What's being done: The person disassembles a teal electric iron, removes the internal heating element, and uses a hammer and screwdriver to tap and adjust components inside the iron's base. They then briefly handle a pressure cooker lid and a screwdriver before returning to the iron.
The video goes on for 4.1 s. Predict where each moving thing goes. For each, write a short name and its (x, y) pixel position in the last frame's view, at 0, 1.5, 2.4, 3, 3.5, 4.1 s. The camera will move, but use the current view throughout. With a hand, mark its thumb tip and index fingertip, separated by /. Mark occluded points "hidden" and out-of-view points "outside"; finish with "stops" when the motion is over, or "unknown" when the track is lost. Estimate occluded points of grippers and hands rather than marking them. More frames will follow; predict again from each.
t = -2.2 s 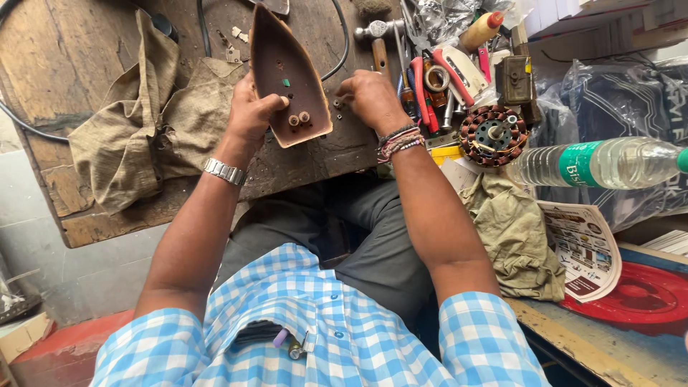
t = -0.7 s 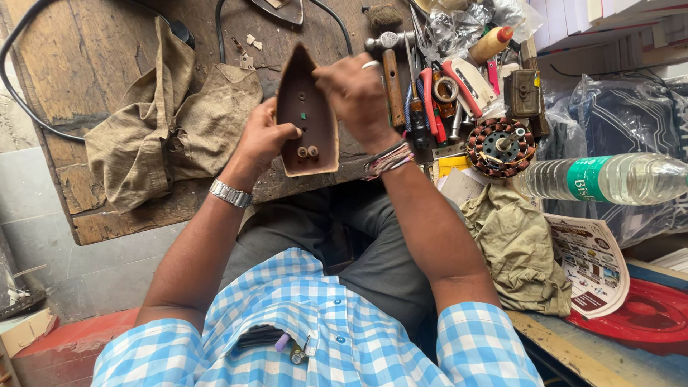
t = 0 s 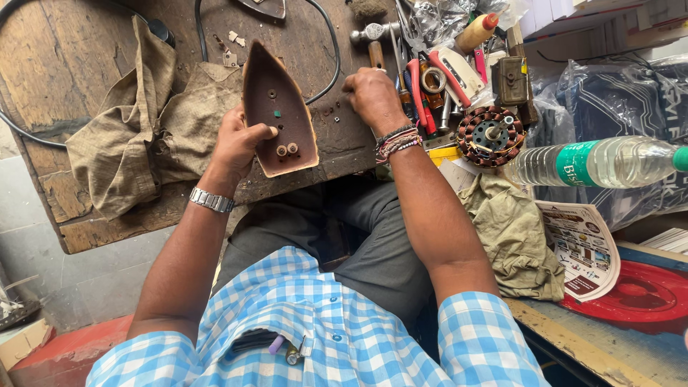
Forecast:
brown boat-shaped iron shell: (277, 113) (317, 123) stops
left hand: (273, 131)/(272, 106) (310, 138)/(315, 113) stops
right hand: (347, 97)/(345, 90) (315, 112)/(314, 103) (318, 111)/(313, 96) (312, 107)/(321, 103) stops

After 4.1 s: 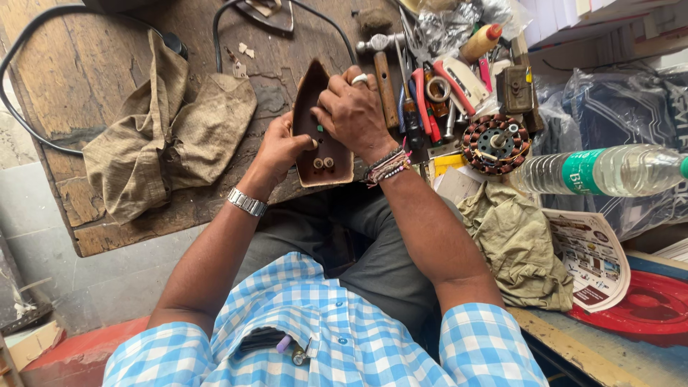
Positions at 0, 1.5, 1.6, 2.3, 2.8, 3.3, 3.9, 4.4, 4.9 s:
brown boat-shaped iron shell: (321, 129) (278, 96) (271, 96) (282, 99) (287, 97) (300, 92) (301, 90) stops
small metal nut: hidden (271, 80) (264, 80) (275, 83) (278, 82) (292, 75) stops
small metal nut: hidden (342, 124) (342, 124) hidden hidden (322, 147) (320, 131) (319, 132) hidden
left hand: (313, 141)/(318, 118) (272, 119)/(271, 93) (270, 113)/(267, 87) (276, 119)/(275, 93) (281, 115)/(278, 92) (296, 108)/(293, 85) (295, 108)/(285, 70) (296, 108)/(287, 76) (296, 106)/(285, 76)
right hand: (314, 111)/(325, 106) (356, 101)/(354, 96) (350, 110)/(345, 107) (334, 116)/(326, 111) (337, 113)/(344, 108) (325, 142)/(327, 140) (323, 128)/(324, 130) (322, 130)/(324, 131) (315, 134)/(313, 132)

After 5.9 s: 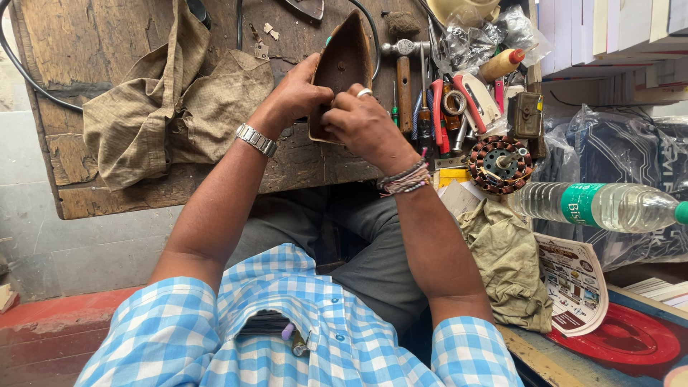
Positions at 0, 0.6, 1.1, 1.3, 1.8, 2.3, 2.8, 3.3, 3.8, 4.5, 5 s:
right hand: (329, 131)/(329, 122) (330, 133)/(332, 126) (328, 135)/(329, 129) (329, 132)/(326, 129) (329, 130)/(329, 126) (328, 129)/(327, 130) (330, 128)/(328, 128) (328, 127)/(326, 129) (330, 131)/(325, 130) (362, 107)/(380, 98) (353, 110)/(361, 107)

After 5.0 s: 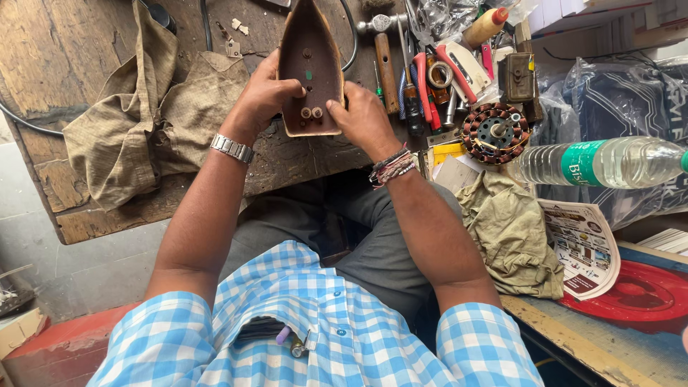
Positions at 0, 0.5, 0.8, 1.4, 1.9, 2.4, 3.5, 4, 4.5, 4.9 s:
black and orange handled screwdriver: (410, 90) (410, 90) (410, 90) (410, 90) (410, 90) hidden (360, 112) (352, 113) (323, 111) (323, 111)
right hand: (330, 102)/(339, 97) (333, 98)/(336, 91) (328, 103)/(337, 96) (326, 104)/(337, 99) (404, 93)/(419, 77) (400, 108)/(429, 73) (370, 121)/(406, 76) (366, 122)/(396, 78) (317, 123)/(333, 76) (309, 128)/(323, 69)

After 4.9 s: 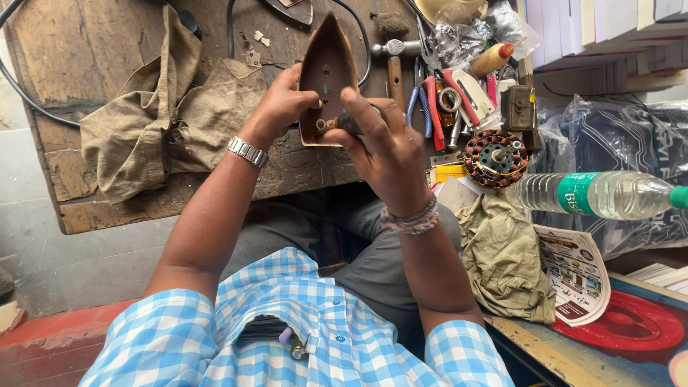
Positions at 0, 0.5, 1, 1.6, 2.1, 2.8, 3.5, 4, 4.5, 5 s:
black and orange handled screwdriver: (346, 123) (347, 125) (347, 116) (346, 122) (345, 127) (381, 97) (390, 51) (384, 55) (368, 44) (360, 47)
right hand: (329, 137)/(349, 84) (334, 139)/(349, 92) (329, 132)/(347, 79) (331, 137)/(345, 95) (329, 137)/(331, 97) (376, 96)/(425, 44) (388, 43)/outside (374, 48)/(434, 6) (362, 44)/outside (353, 52)/outside

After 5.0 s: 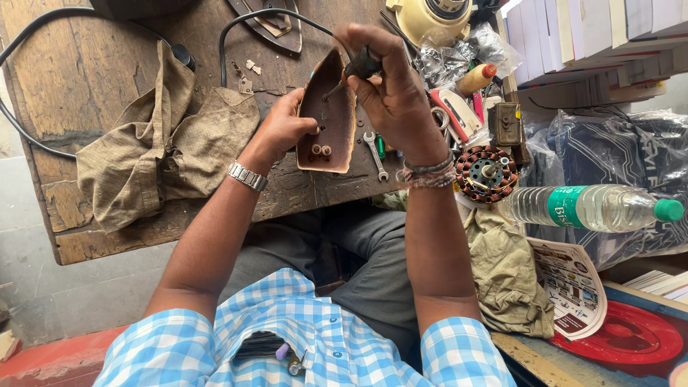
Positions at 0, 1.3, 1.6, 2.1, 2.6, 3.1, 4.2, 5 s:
black and orange handled screwdriver: (350, 75) (379, 73) (387, 109) hidden hidden hidden hidden hidden
metal T-handle socket wrench: hidden hidden hidden hidden (384, 106) (347, 101) (444, 78) hidden
right hand: (345, 79)/(360, 32) (377, 62)/(415, 27) (408, 120)/(422, 100) (403, 110)/(404, 91) (348, 106)/(366, 87) (330, 106)/(337, 89) (411, 86)/(424, 80) (412, 126)/(427, 117)

